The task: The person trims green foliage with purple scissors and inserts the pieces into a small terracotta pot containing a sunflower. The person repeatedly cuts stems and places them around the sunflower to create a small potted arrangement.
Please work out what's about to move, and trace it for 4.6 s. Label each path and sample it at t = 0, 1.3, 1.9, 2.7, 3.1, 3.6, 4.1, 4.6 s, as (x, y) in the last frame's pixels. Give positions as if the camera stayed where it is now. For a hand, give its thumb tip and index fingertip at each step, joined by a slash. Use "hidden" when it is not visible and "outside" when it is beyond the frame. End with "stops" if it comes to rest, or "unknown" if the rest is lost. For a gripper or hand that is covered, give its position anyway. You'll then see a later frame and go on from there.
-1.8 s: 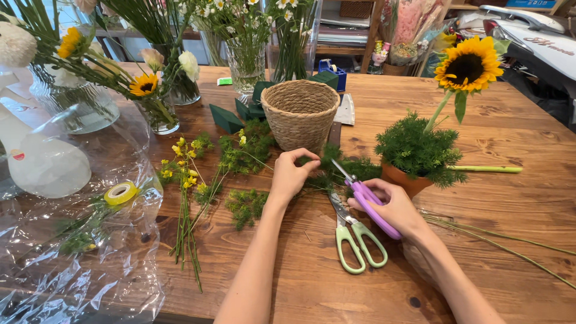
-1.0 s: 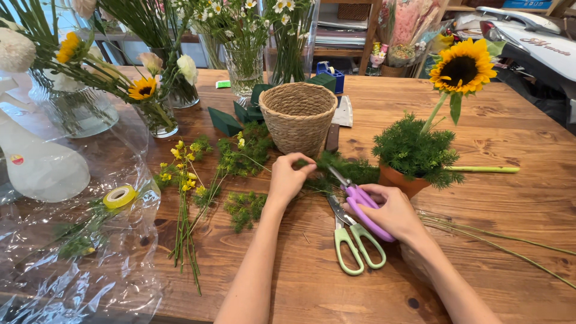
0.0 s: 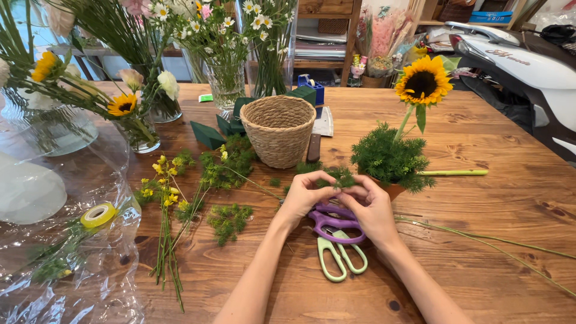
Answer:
purple-handled scissors: (329, 219) (329, 219) (329, 219) (329, 219) (329, 219) (329, 219) (329, 219) (318, 212)
short green foliage sprig: (338, 178) (380, 180) (379, 181) (374, 179) (375, 179) hidden hidden hidden
left hand: (340, 192)/(339, 182) (373, 178)/(374, 179) (372, 178)/(373, 181) (370, 179)/(367, 179) (373, 176)/(369, 180) (362, 180)/(357, 176) (256, 160)/(259, 156) (249, 160)/(253, 156)
right hand: (337, 196)/(340, 180) (365, 196)/(382, 184) (367, 193)/(384, 183) (365, 191)/(383, 183) (367, 196)/(384, 188) (365, 204)/(387, 192) (359, 209)/(370, 225) (325, 230)/(318, 197)

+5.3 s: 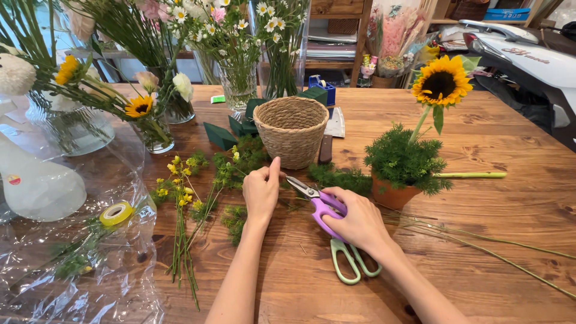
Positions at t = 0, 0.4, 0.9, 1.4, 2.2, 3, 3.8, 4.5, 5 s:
purple-handled scissors: (322, 204) (331, 204) (332, 206) (331, 216) (352, 195) (347, 204) (339, 214) stops
branched green foliage sprig: hidden hidden hidden (305, 193) (305, 193) (295, 177) (298, 188) (293, 183) (296, 182)
left hand: (280, 160)/(285, 178) (265, 157)/(282, 175) (268, 160)/(280, 176) (267, 162)/(274, 166) (287, 172)/(290, 169) (290, 180)/(291, 179) (305, 195)/(300, 192) (296, 188)/(295, 187) (298, 188)/(299, 186)
right hand: (326, 217)/(322, 191) (333, 221)/(331, 192) (331, 221)/(330, 192) (330, 227)/(327, 200) (343, 209)/(345, 181) (342, 216)/(347, 192) (342, 228)/(343, 204) (345, 228)/(344, 201) (341, 225)/(342, 197)

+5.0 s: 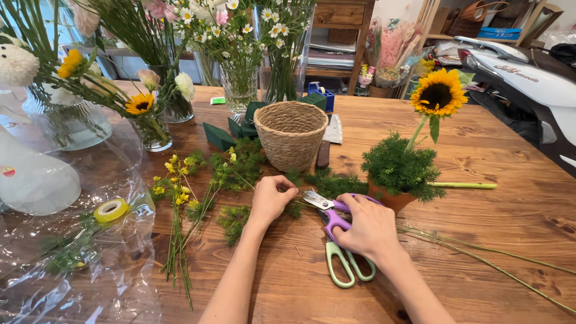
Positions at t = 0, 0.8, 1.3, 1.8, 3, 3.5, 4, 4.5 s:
branched green foliage sprig: (293, 184) (304, 181) (321, 197) (321, 202) (445, 176) (443, 182) (440, 187) (441, 187)
left hand: (295, 191)/(295, 189) (305, 187)/(307, 182) (329, 200)/(332, 193) (327, 208)/(328, 198) (304, 176)/(309, 172) stops
right hand: (336, 229)/(337, 201) (341, 231)/(337, 201) (326, 208)/(325, 192) (327, 213)/(325, 202) (430, 180)/(440, 170) (424, 188)/(437, 174) (421, 193)/(436, 177) (429, 186)/(436, 178)

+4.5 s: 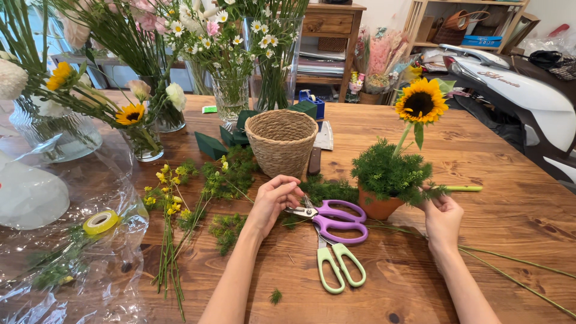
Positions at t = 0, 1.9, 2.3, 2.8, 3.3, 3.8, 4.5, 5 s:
branched green foliage sprig: (429, 192) (433, 176) (433, 176) (434, 177) (434, 177) (433, 178) (430, 175) (434, 181)
right hand: (418, 191)/(425, 183) (426, 178)/(428, 180) (426, 179)/(427, 180) (428, 180)/(429, 182) (428, 183)/(428, 183) (425, 181)/(427, 184) (427, 181)/(424, 181) (428, 187)/(427, 184)

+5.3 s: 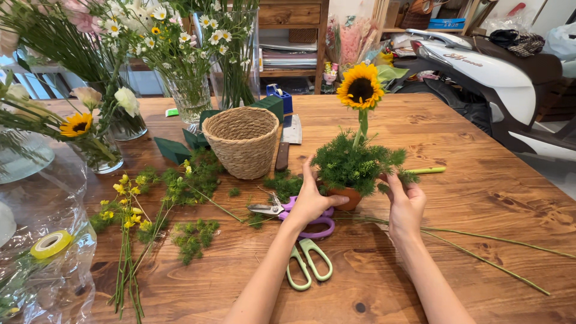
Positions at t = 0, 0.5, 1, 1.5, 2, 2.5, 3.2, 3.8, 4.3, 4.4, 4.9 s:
purple-handled scissors: (295, 216) (295, 216) (295, 216) (295, 216) (295, 216) (295, 216) (294, 214) (304, 208) (432, 179) (436, 180) (418, 192)
branched green foliage sprig: (394, 167) (392, 166) (383, 178) (380, 176) hidden hidden hidden hidden hidden hidden hidden
left hand: (347, 201)/(314, 154) (350, 200)/(317, 153) (349, 200)/(320, 157) (346, 200)/(319, 158) (353, 200)/(319, 154) (324, 196)/(299, 153) (258, 185)/(263, 176) (250, 180)/(253, 170) (313, 185)/(320, 174) (326, 187)/(330, 175) (327, 197)/(329, 184)
right hand: (389, 174)/(389, 171) (389, 173)/(389, 171) (378, 177)/(381, 176) (380, 176)/(383, 176) (379, 176)/(386, 174) (427, 179)/(404, 180) (298, 228)/(288, 202) (319, 229)/(302, 195) (412, 178)/(437, 167) (424, 178)/(447, 169) (407, 180)/(410, 180)

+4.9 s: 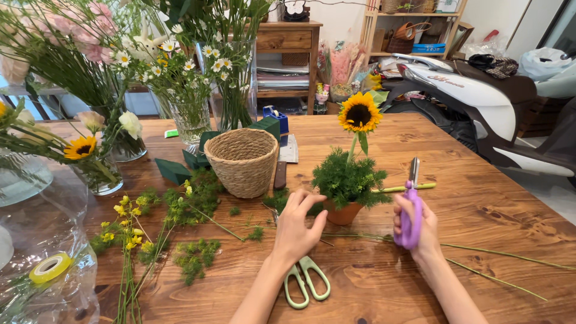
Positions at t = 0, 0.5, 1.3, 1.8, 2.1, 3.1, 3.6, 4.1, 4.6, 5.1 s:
purple-handled scissors: (410, 207) (435, 233) (430, 242) (424, 236) (420, 234) (412, 200) (413, 204) (420, 208) (405, 225) (409, 232)
left hand: (325, 213)/(327, 201) (318, 213)/(321, 206) (319, 215)/(321, 209) (318, 215)/(320, 211) (318, 215)/(321, 212) (306, 209)/(311, 202) (304, 208)/(309, 203) (286, 201)/(293, 194) (233, 189)/(239, 184) (185, 200)/(191, 197)
right hand: (400, 195)/(403, 196) (452, 210)/(410, 239) (433, 214)/(410, 247) (425, 209)/(406, 241) (415, 212)/(401, 240) (390, 198)/(399, 193) (393, 197)/(401, 196) (405, 205)/(408, 202) (398, 231)/(405, 213) (404, 232)/(399, 220)

